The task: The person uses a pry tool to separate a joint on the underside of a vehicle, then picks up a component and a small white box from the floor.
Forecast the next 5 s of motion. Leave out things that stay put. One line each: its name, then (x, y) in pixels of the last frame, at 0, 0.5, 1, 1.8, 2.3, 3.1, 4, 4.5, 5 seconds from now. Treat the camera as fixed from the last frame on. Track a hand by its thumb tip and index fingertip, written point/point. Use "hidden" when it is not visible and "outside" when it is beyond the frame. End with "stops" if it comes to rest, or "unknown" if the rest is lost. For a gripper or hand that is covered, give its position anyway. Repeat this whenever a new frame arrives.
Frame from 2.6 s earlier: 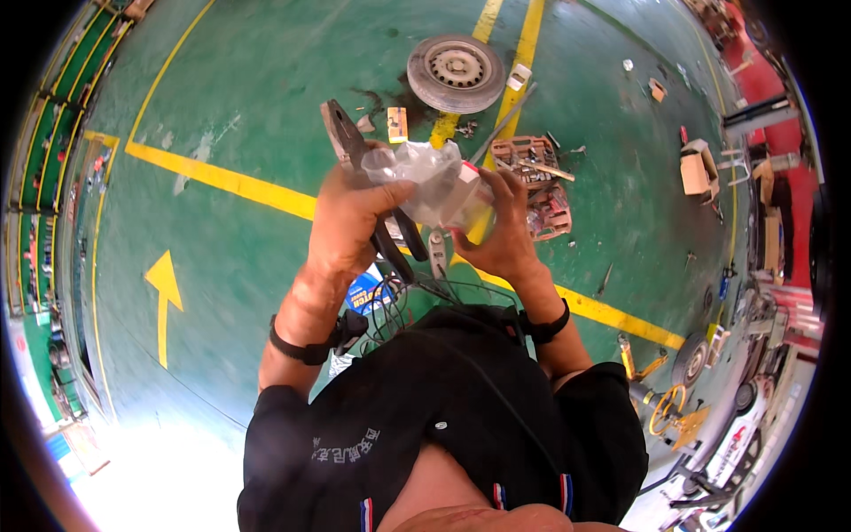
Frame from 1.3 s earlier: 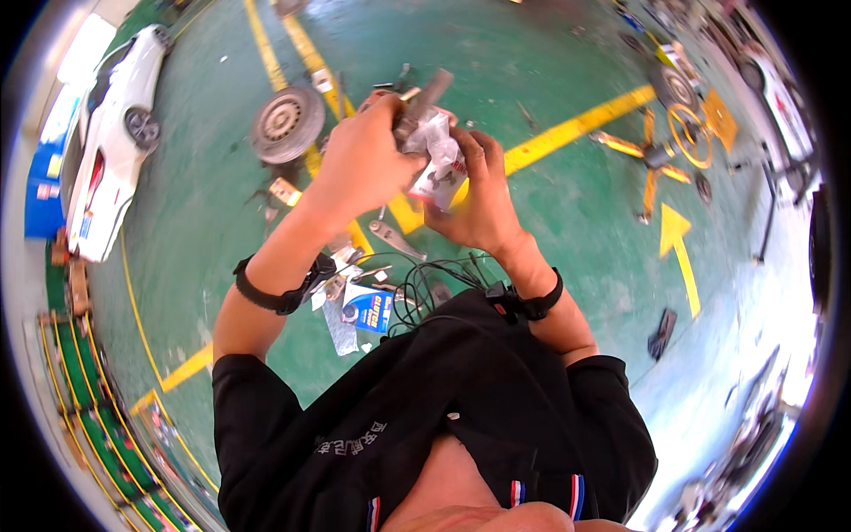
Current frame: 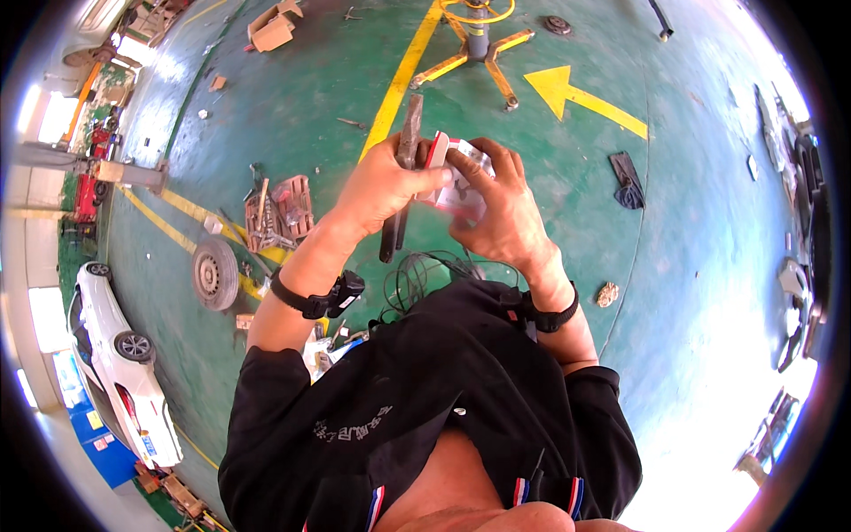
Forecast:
black-handled pliers: (402, 177) (456, 77) (486, 38) outside outside outside (539, 11) outside outside
small red and white parts box: (456, 178) (502, 104) (518, 68) (591, 24) outside outside outside outside outside
left hand: (449, 171)/(442, 153) (490, 74)/(486, 71) (514, 37)/(506, 37) outside outside outside (540, 7)/(539, 9) outside outside
right hand: (468, 216)/(459, 146) (507, 127)/(522, 61) (517, 79)/(538, 30) (598, 23)/outside (614, 0)/outside outside outside outside outside

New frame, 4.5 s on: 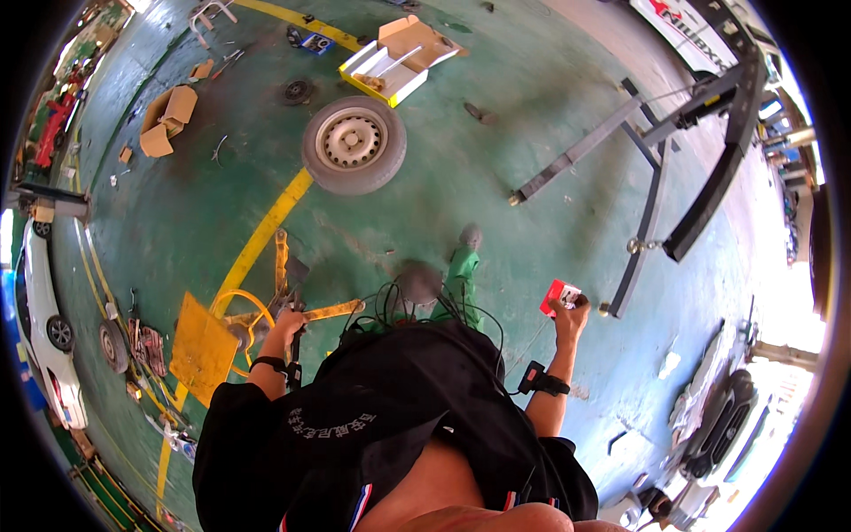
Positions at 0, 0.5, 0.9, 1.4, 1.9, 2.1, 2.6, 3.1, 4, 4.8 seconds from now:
black-handled pliers: (295, 332) (335, 345) (368, 322) (364, 268) (422, 238) (433, 242) (404, 232) (446, 229) (455, 241) (189, 179)
small red and white parts box: (561, 298) (514, 149) (390, 44) stops
left hand: (307, 320)/(304, 318) (338, 326)/(338, 332) (368, 306)/(369, 311) (360, 248)/(361, 253) (413, 225)/(417, 231) (416, 228)/(420, 233) (390, 220)/(393, 222) (431, 220)/(434, 222) (439, 236)/(444, 240) (181, 169)/(186, 171)
right hand: (552, 299)/(576, 294) (508, 126)/(530, 117) (458, 42)/(468, 41) (458, 32)/(459, 36) outside/(444, 2) outside (447, 1)/(446, 4) outside (377, 7)/(376, 10) (242, 60)/(244, 62)

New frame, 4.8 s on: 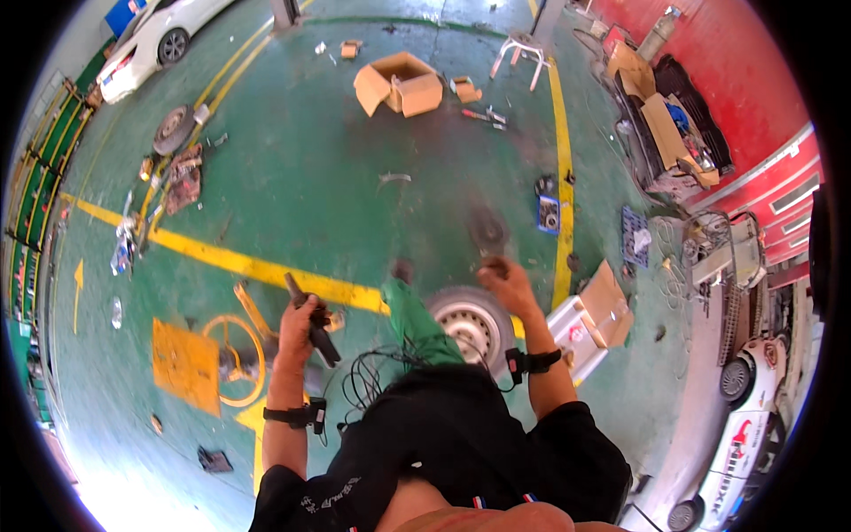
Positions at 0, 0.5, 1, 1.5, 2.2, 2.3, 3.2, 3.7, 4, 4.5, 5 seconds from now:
black-handled pliers: (310, 319) (438, 116) (592, 151) (587, 150) (605, 132) (607, 133) (564, 105) (555, 103) (553, 101) (554, 88) (557, 98)
left hand: (314, 297)/(317, 298) (448, 92)/(449, 94) (389, 59)/(392, 67) (451, 25)/(451, 33) (491, 19)/(491, 26) (491, 18)/(491, 25) (469, 6)/(466, 12) (486, 11)/(483, 16) (495, 19)/(492, 25) (502, 17)/(498, 21) (517, 15)/(513, 17)
right hand: (486, 273)/(486, 265) (437, 133)/(445, 118) (578, 133)/(581, 137) (581, 141)/(578, 142) (600, 123)/(598, 125) (602, 124)/(600, 126) (561, 100)/(560, 103) (552, 101)/(549, 100) (549, 102)/(547, 100) (553, 86)/(551, 86) (553, 93)/(549, 101)

